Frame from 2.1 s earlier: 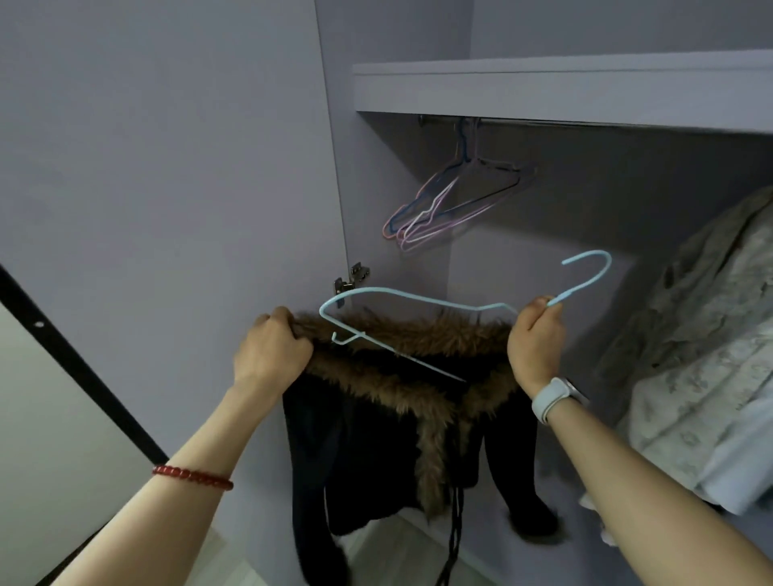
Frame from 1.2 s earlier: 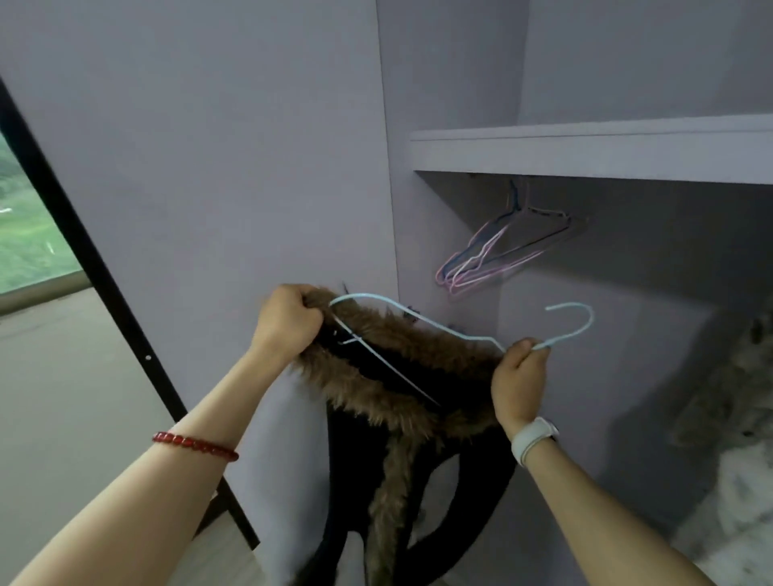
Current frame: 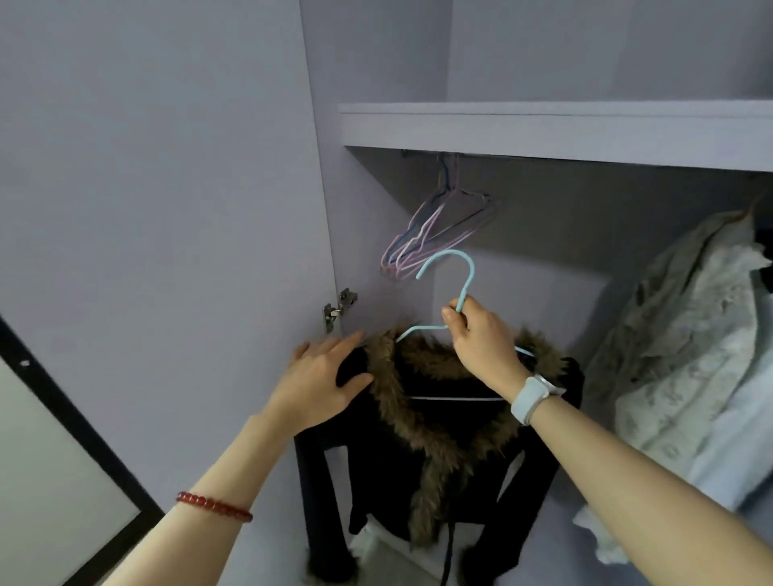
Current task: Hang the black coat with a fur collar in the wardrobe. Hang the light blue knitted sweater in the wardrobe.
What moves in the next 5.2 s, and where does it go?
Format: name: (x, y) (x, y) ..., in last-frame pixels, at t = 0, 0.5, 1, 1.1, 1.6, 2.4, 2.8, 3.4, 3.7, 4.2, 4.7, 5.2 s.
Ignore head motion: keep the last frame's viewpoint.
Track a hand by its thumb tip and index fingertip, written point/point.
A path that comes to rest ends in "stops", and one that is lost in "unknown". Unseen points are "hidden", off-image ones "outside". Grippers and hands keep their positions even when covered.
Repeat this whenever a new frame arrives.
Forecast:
black coat with fur collar: (429, 453) (407, 446) (427, 388) (452, 380) (616, 350) (637, 357) outside stops
light blue hanger: (453, 350) (430, 351) (494, 331) (532, 320) (644, 240) (697, 236) (701, 246) stops
left hand: (372, 373)/(361, 331) (352, 355)/(355, 355) (427, 314)/(425, 297) (452, 296)/(445, 261) (579, 218)/(614, 144) (572, 249)/(589, 186) (407, 387)/(405, 362) unknown
right hand: (444, 304)/(446, 308) (546, 388)/(531, 370) (590, 385)/(592, 383) (625, 391)/(628, 392) (692, 294)/(701, 288) (682, 310)/(711, 287) (510, 407)/(499, 391) outside unknown

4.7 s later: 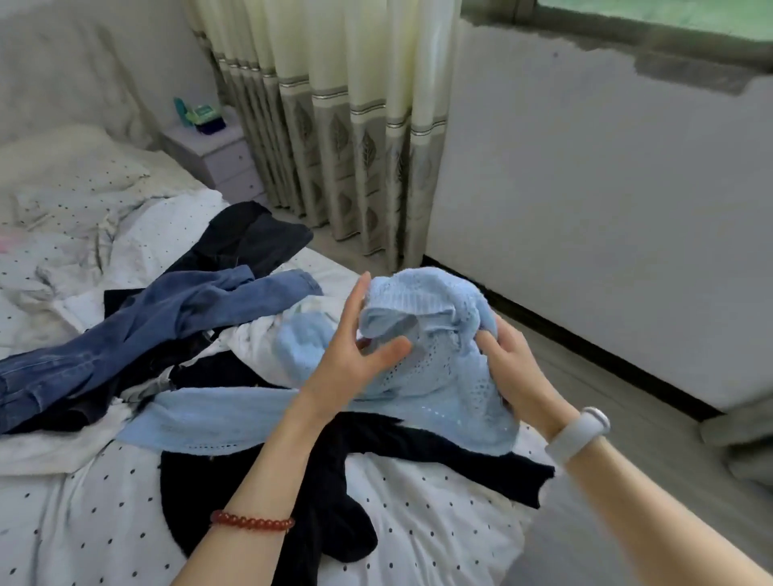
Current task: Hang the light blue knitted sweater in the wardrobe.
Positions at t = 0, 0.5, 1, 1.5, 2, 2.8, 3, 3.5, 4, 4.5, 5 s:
light blue knitted sweater: (417, 362) outside outside hidden hidden hidden hidden hidden hidden hidden hidden
left hand: (419, 335)/(377, 272) outside outside unknown
right hand: (466, 327)/(445, 315) outside unknown

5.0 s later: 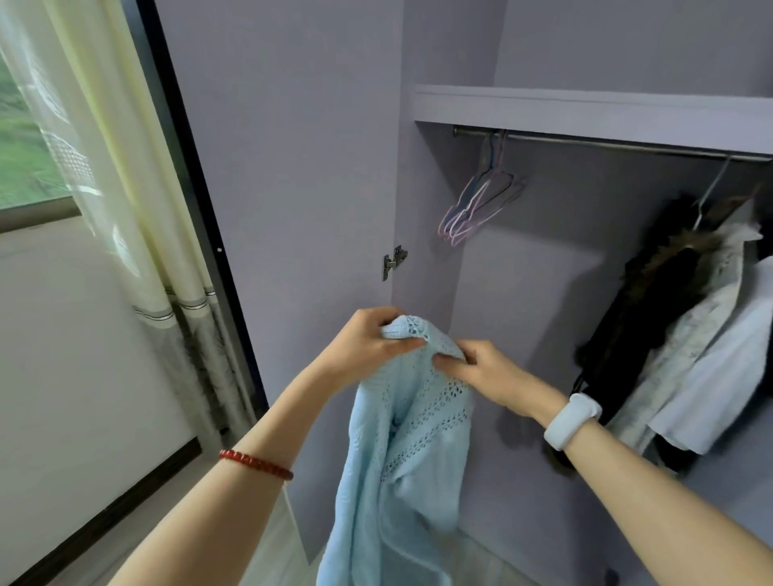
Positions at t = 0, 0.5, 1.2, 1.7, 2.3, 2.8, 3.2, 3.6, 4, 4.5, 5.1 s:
light blue knitted sweater: (405, 441) (418, 431) (408, 315) (418, 285) (415, 335) (402, 418) (412, 427) (419, 412) (401, 412) (418, 380) (420, 373)
pink hanger: (487, 209) (487, 209) (487, 209) (486, 202) (534, 252) (502, 357) (493, 370) (464, 323) (509, 255) (403, 314) (441, 282)
left hand: (422, 339)/(409, 340) (405, 338)/(374, 344) (421, 236)/(421, 236) (418, 233)/(420, 232) (421, 269)/(422, 269) (416, 348)/(415, 351) (420, 354)/(419, 358) (415, 345)/(422, 345) (393, 339)/(403, 334) (403, 299)/(415, 285) (318, 341)/(329, 339)
right hand: (429, 358)/(421, 355) (462, 349)/(463, 337) (481, 244)/(476, 240) (461, 226)/(459, 223) (488, 282)/(491, 267) (483, 343)/(487, 357) (485, 339)/(486, 338) (508, 306)/(501, 317) (520, 272)/(525, 275) (443, 292)/(439, 304) (488, 253)/(486, 260)

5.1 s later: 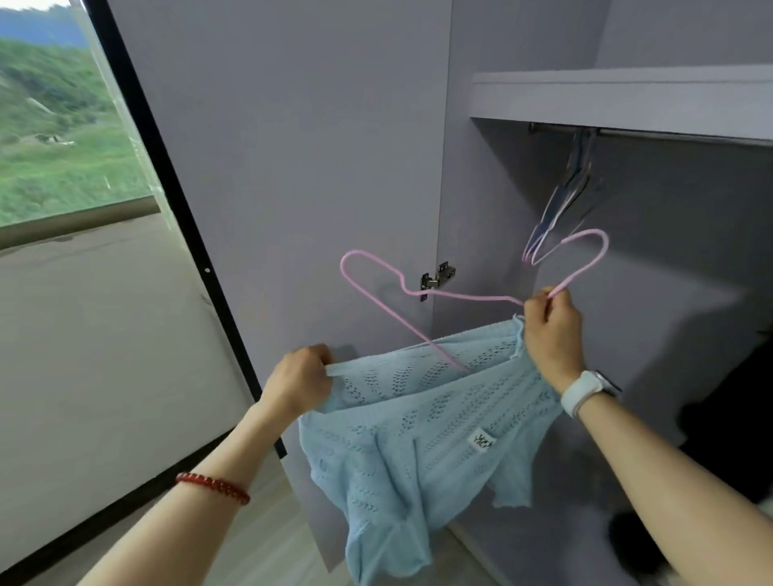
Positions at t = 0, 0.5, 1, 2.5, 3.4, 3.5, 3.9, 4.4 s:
light blue knitted sweater: (423, 435) (459, 426) (445, 451) (456, 473) (437, 476) (432, 474) (419, 463) (445, 464)
pink hanger: (471, 320) (509, 352) (488, 351) (476, 360) (453, 346) (449, 338) (439, 340) (470, 337)
left hand: (314, 374)/(329, 372) (339, 357)/(336, 350) (357, 328)/(363, 329) (321, 366)/(337, 348) (375, 362)/(377, 375) (364, 358)/(369, 368) (350, 349)/(354, 358) (387, 347)/(389, 333)
right hand: (536, 292)/(532, 302) (545, 322)/(549, 336) (525, 314)/(527, 328) (514, 313)/(519, 329) (492, 314)/(480, 316) (521, 319)/(499, 317) (564, 370)/(546, 367) (573, 358)/(578, 376)

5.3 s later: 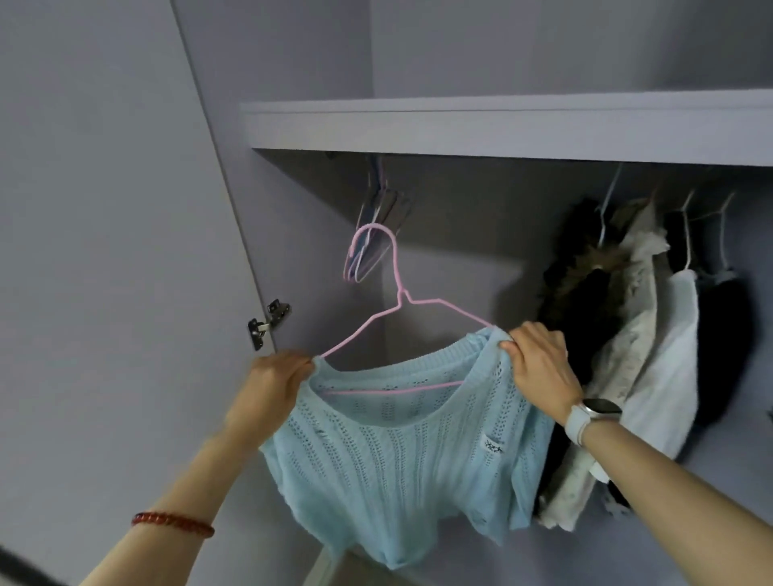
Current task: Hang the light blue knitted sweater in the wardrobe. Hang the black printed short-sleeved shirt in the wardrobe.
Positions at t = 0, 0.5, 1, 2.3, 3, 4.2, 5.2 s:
light blue knitted sweater: (405, 453) (370, 455) (456, 440) (446, 279) stops
pink hanger: (405, 332) (416, 336) (499, 306) (561, 222) stops
left hand: (311, 364)/(308, 374) (305, 339)/(305, 354) (412, 281)/(412, 244) (403, 285)/(402, 253) outside unknown
right hand: (509, 337)/(513, 353) (523, 381)/(526, 383) (598, 396)/(591, 391) (497, 320)/(498, 306) outside unknown

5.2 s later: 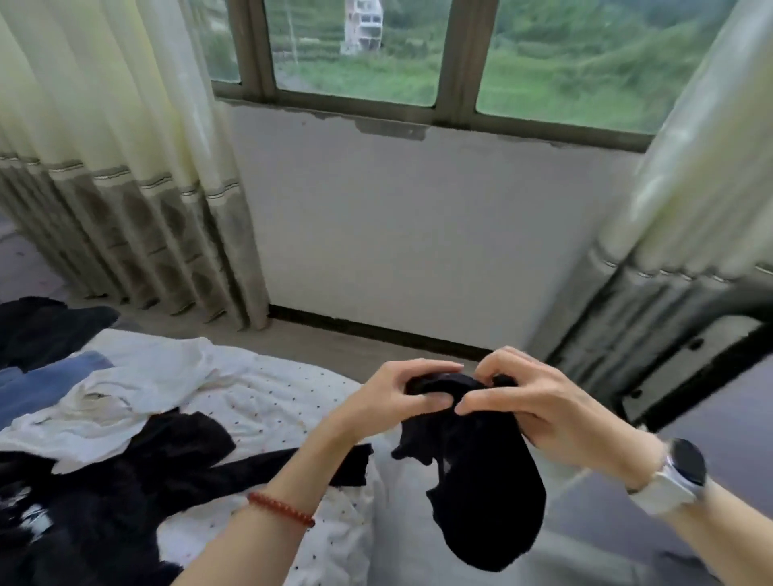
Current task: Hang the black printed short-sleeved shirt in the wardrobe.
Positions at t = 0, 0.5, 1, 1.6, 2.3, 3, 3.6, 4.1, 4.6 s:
black printed short-sleeved shirt: (477, 471) outside outside outside outside outside outside outside outside
left hand: (450, 395)/(464, 362) outside outside outside outside outside outside outside outside
right hand: (497, 387)/(450, 398) outside outside outside outside outside outside outside outside

